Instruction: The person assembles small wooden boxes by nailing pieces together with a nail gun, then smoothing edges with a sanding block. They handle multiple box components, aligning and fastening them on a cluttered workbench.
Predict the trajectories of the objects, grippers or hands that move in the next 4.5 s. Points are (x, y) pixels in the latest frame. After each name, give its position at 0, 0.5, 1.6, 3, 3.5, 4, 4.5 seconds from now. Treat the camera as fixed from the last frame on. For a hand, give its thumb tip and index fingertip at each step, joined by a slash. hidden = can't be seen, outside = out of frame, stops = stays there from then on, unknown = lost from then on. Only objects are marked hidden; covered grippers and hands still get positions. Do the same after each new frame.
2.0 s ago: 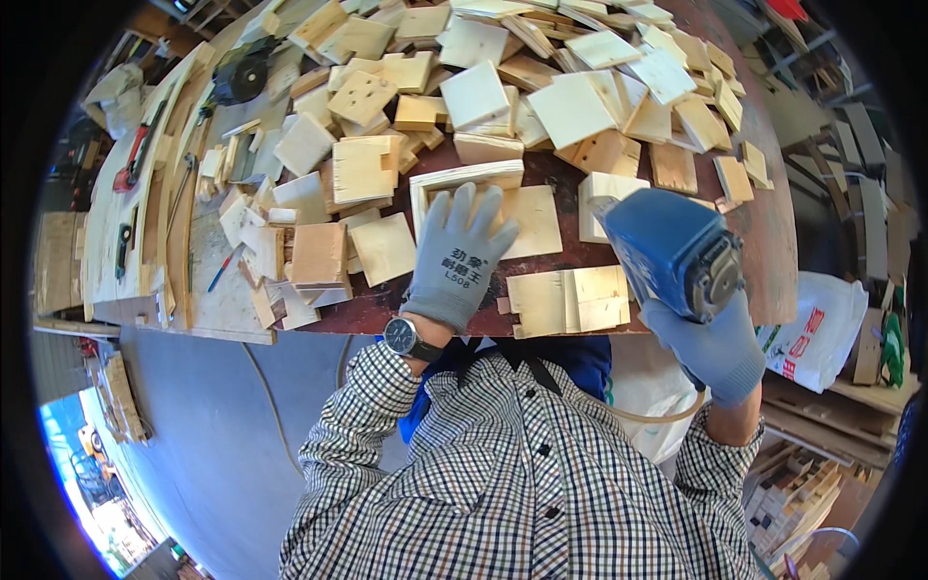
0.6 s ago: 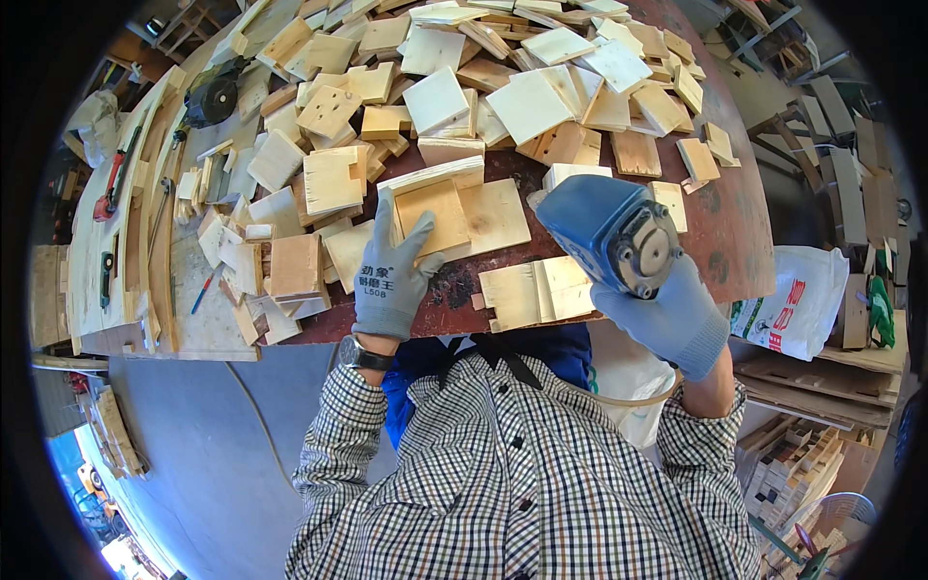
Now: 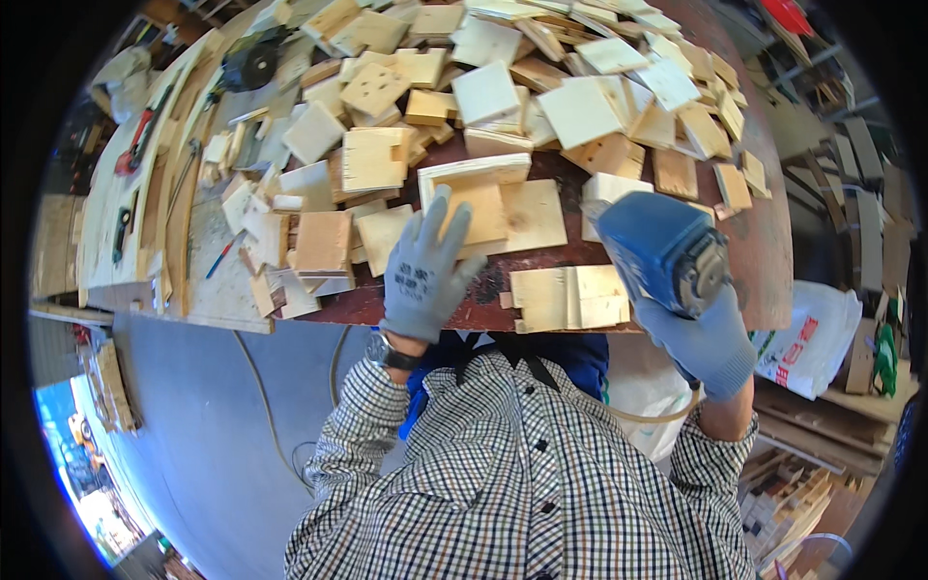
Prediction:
blue pneumatic nail gun: (660, 249) (652, 251) (652, 261) (649, 254) (657, 252) (659, 253) (643, 239)
pale square wood piece: (381, 236) (400, 237) (471, 203) (470, 200) (428, 180) (383, 234) (373, 241)
left hand: (478, 257)/(461, 205) (399, 274)/(394, 212) (453, 246)/(461, 205) (456, 241)/(466, 201) (416, 227)/(405, 198) (385, 272)/(385, 240) (476, 251)/(478, 211)

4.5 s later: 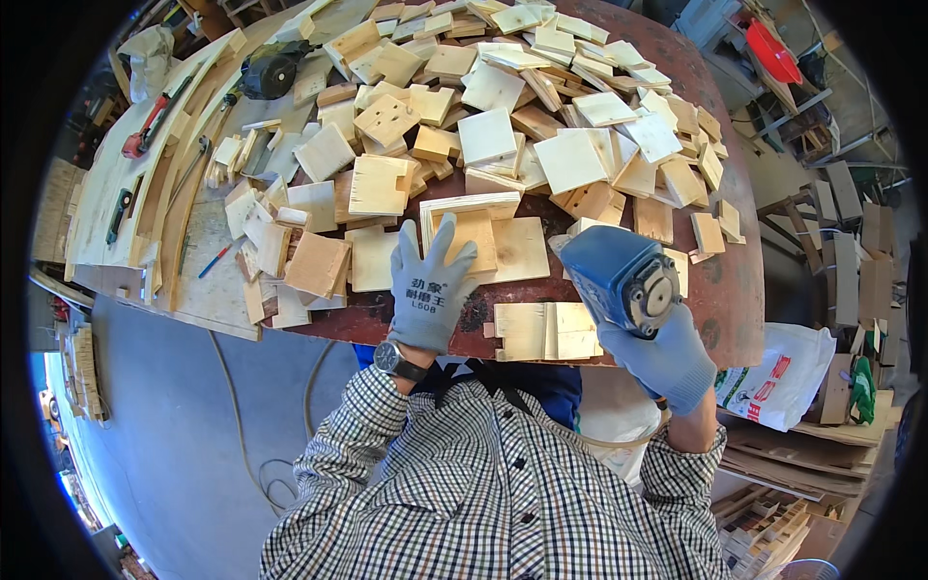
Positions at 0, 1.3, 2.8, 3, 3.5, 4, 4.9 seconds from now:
blue pneumatic nail gun: (619, 278) (536, 212) (489, 253) (494, 255) (511, 252) (620, 294) (643, 295)
pale square wood piece: (371, 258) (371, 258) (371, 258) (371, 258) (371, 258) (397, 246) (392, 235)
left hand: (465, 283)/(471, 246) (467, 283)/(475, 259) (475, 283)/(427, 249) (477, 285)/(432, 252) (463, 293)/(425, 254) (409, 285)/(395, 240) (414, 267)/(381, 208)
right hand: (603, 330)/(611, 320) (540, 260)/(544, 241) (503, 299)/(507, 287) (504, 305)/(511, 297) (515, 304)/(519, 293) (604, 349)/(614, 330) (625, 346)/(625, 333)

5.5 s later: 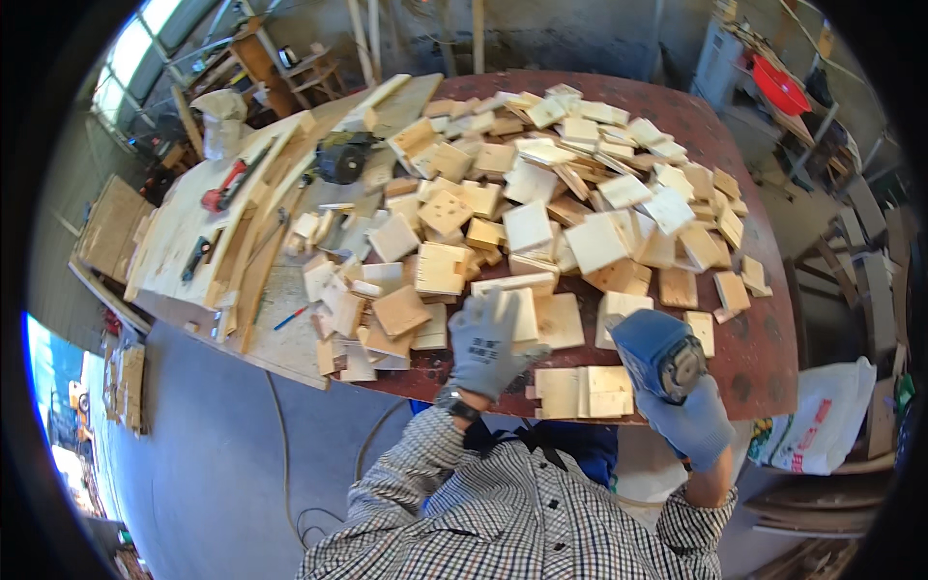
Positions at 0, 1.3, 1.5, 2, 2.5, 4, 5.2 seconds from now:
blue pneumatic nail gun: (658, 352) (647, 336) (639, 329) (593, 301) (570, 289) (536, 310) (547, 324)
left hand: (544, 349)/(511, 296) (541, 404)/(547, 381) (522, 377)/(523, 346) (516, 352)/(505, 319) (513, 355)/(508, 324) (519, 351)/(456, 309) (506, 353)/(458, 312)
right hand: (643, 395)/(650, 384) (631, 381)/(637, 370) (624, 376)/(632, 357) (589, 352)/(591, 335) (569, 336)/(575, 319) (542, 358)/(552, 346) (540, 371)/(552, 350)

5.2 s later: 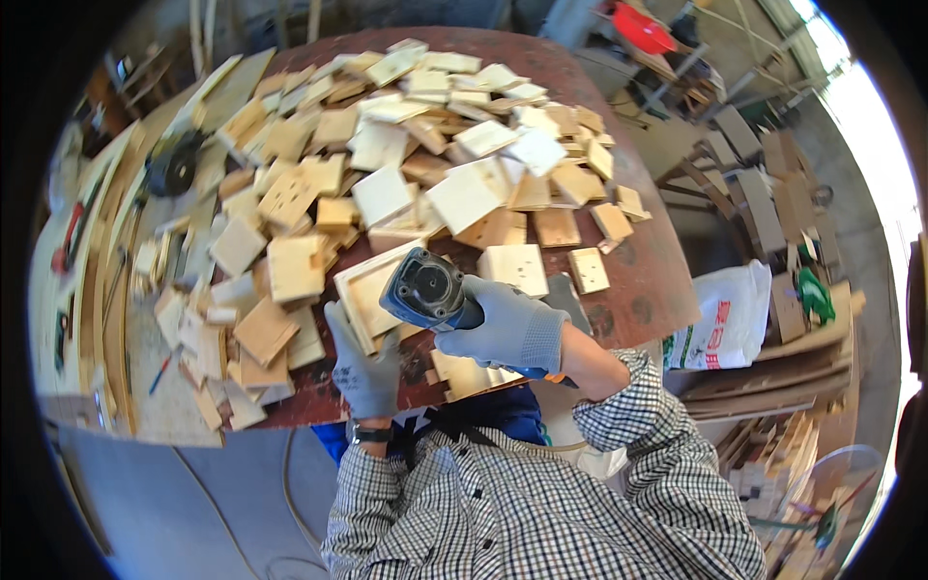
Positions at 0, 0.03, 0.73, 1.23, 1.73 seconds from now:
blue pneumatic nail gun: (431, 291) (441, 287) (662, 236) (611, 231) (611, 236)
left hand: (388, 337)/(326, 307) (388, 337)/(329, 305) (372, 342)/(336, 306) (387, 336)/(366, 293) (423, 328)/(403, 278)
right hand: (440, 344)/(443, 317) (454, 337)/(458, 311) (646, 242)/(657, 228) (598, 249)/(619, 221) (613, 276)/(627, 243)

